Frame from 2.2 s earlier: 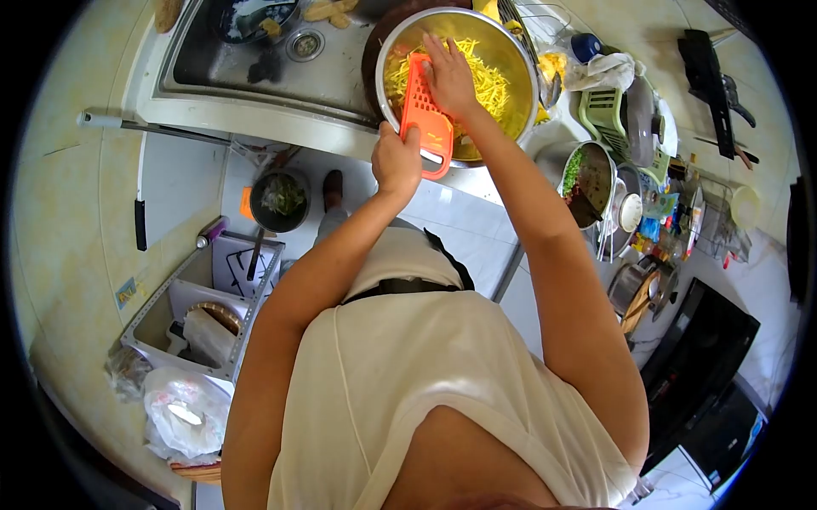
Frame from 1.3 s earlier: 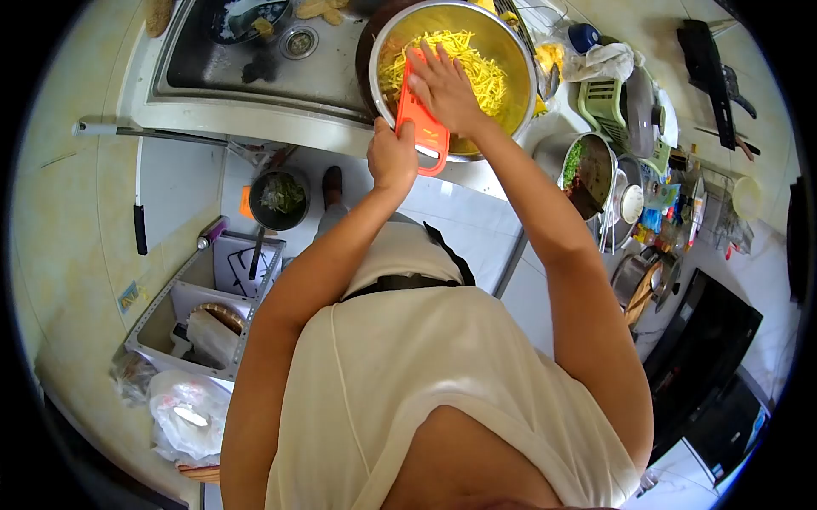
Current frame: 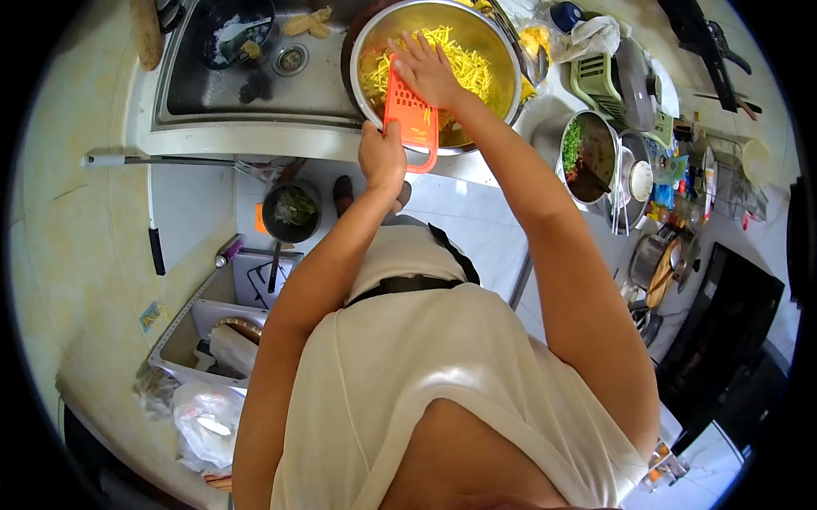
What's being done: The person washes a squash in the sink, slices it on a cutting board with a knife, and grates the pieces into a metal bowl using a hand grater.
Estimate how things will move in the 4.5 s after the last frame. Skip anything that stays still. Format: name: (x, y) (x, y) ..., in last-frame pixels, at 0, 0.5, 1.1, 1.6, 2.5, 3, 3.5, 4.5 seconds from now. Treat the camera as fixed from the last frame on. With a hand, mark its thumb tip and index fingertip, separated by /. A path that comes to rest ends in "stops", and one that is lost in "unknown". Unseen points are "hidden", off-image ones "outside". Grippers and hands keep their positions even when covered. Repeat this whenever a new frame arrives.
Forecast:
right hand: (393, 67)/(392, 41) (393, 65)/(391, 39) (392, 90)/(385, 60) (390, 68)/(386, 42) unknown

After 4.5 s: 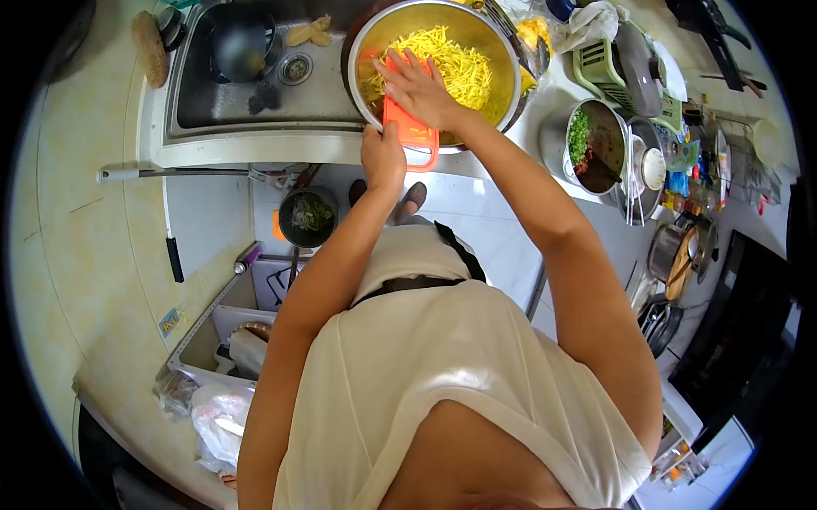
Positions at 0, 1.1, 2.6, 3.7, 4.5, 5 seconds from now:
orange hand grater: (410, 112) (409, 110) (400, 96) (406, 105) (395, 124) (402, 121)
yellow squash wedge with hollow: (527, 79) (527, 79) hidden (540, 61) (522, 30) (525, 33)
left hand: (389, 124)/(390, 132) (388, 120)/(386, 132) (389, 123)/(388, 130) (379, 112)/(378, 120) (367, 134)/(369, 140) (373, 132)/(380, 136)
right hand: (384, 91)/(377, 63) (409, 41)/(403, 29) (312, 171)/(305, 144) (553, 86)/(559, 85) (540, 40)/(549, 39) (461, 10)/(476, 0)

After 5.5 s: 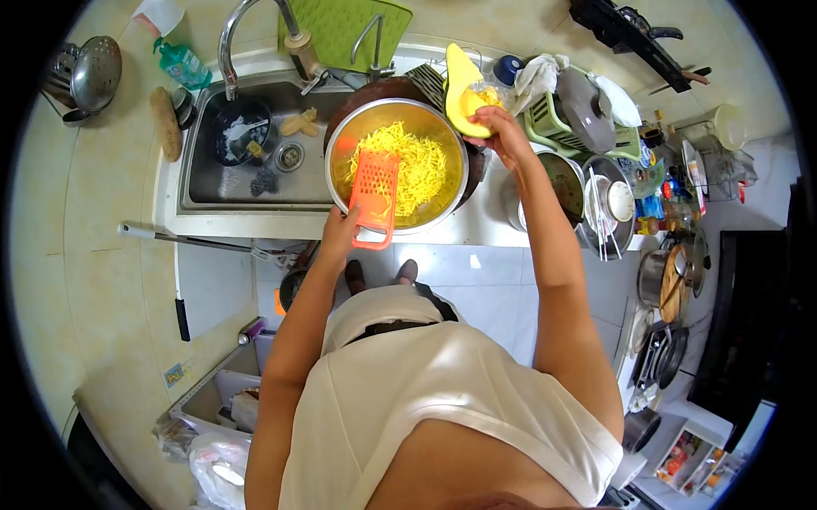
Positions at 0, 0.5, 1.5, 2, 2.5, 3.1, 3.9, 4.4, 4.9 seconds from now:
green-skinned squash wedge: (467, 93) (396, 183) (395, 181) (400, 205) (395, 198) (394, 170) (397, 162) (398, 172) (398, 194)
left hand: (357, 202)/(361, 212) (370, 174)/(387, 185) (365, 206)/(353, 210) stops
right hand: (483, 115)/(477, 113) (428, 190)/(400, 193) (375, 172)/(394, 173) (388, 189)/(404, 191) (379, 176)/(394, 181) (376, 149)/(392, 156) (379, 140)/(390, 143) (377, 152)/(387, 156) (377, 173)/(384, 175)

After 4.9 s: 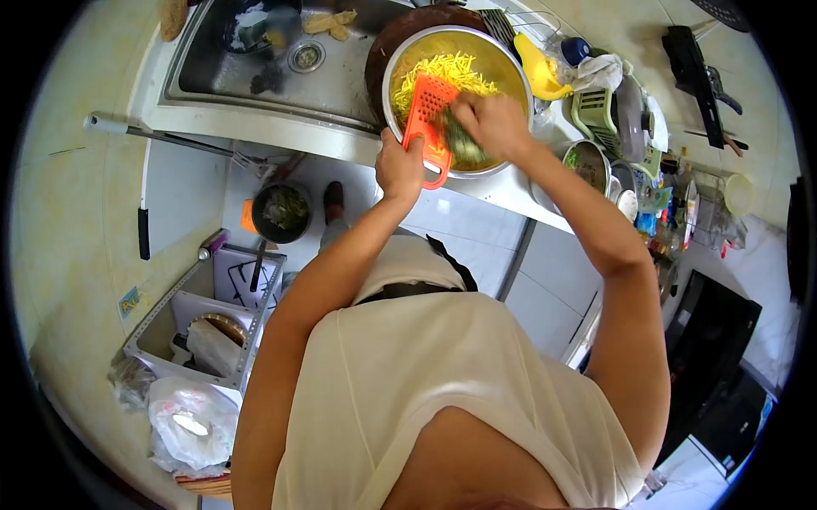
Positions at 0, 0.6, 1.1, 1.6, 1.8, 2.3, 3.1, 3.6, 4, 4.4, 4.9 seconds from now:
orange hand grater: (430, 129) (428, 127) (429, 129) (430, 127) (427, 129) (427, 129) (428, 129) (430, 130) (480, 82) (467, 116) (446, 120)
green-skinned squash wedge: (461, 134) (453, 118) (448, 96) (447, 85) (456, 134) (455, 130) (460, 143) (462, 83) (517, 109) (496, 132) (477, 120)
left hand: (419, 136)/(394, 135) (419, 135)/(388, 130) (417, 135)/(392, 132) (417, 137)/(395, 135) (418, 137)/(398, 136) (417, 134)/(394, 133) (418, 135)/(398, 135) (415, 133)/(385, 125) (468, 92)/(455, 71) (460, 124)/(452, 106) (436, 125)/(428, 107)
right hand: (457, 106)/(457, 109) (449, 88)/(452, 93) (447, 68)/(451, 73) (446, 60)/(449, 66) (446, 101)/(452, 110) (444, 95)/(451, 104) (449, 111)/(451, 119) (474, 58)/(476, 68) (541, 92)/(532, 99) (520, 111)/(508, 115) (479, 89)/(479, 100)

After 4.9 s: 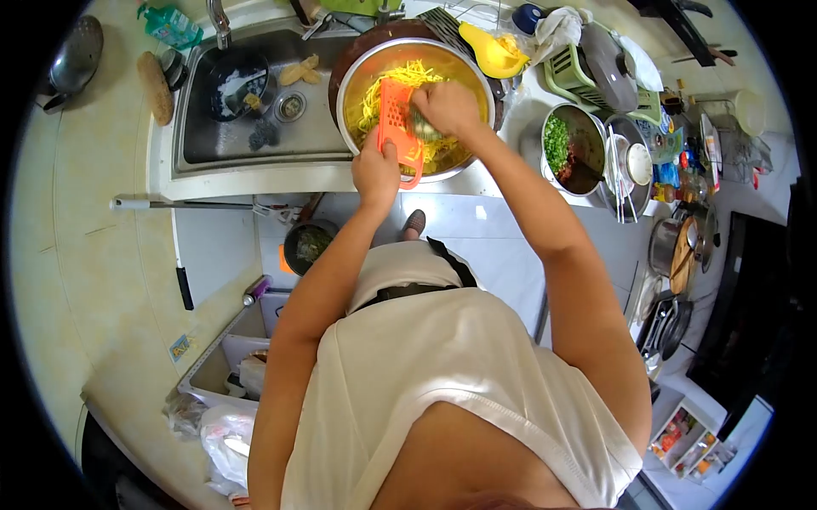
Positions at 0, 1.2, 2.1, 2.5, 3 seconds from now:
green-skinned squash wedge: (428, 121) (423, 128) (430, 128) (423, 92) (431, 94)
left hand: (389, 139)/(380, 125) (389, 145)/(382, 142) (392, 151)/(384, 143) (391, 146)/(388, 146) (424, 182)/(406, 150)
right hand: (417, 92)/(426, 102) (399, 104)/(413, 109) (406, 104)/(425, 109) (404, 74)/(426, 68) (416, 109)/(435, 78)

